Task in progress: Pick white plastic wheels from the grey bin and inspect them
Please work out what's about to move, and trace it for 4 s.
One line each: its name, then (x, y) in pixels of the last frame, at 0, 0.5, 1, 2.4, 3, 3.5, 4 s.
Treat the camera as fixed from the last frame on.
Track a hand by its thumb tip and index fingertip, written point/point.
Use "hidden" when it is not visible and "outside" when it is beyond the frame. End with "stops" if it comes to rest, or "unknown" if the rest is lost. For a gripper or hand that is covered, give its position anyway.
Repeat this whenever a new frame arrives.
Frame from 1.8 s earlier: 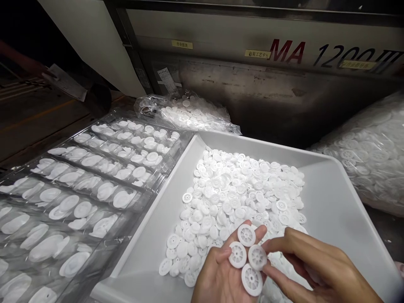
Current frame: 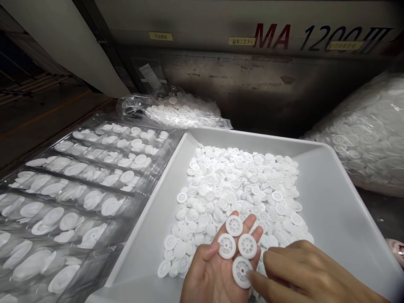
left hand: (217, 238)/(239, 216) (215, 235)/(237, 214) (213, 234)/(237, 216) (221, 245)/(236, 218) (214, 235)/(235, 214) (223, 245)/(239, 210) (223, 244)/(242, 214)

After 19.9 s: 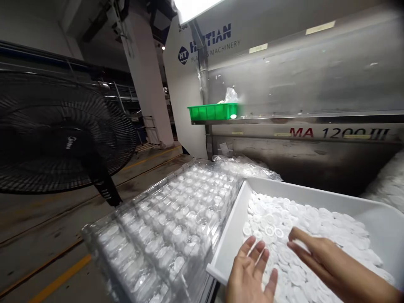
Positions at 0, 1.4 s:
left hand: (255, 249)/(261, 237) (277, 237)/(297, 237)
right hand: (283, 256)/(281, 264) (314, 243)/(298, 237)

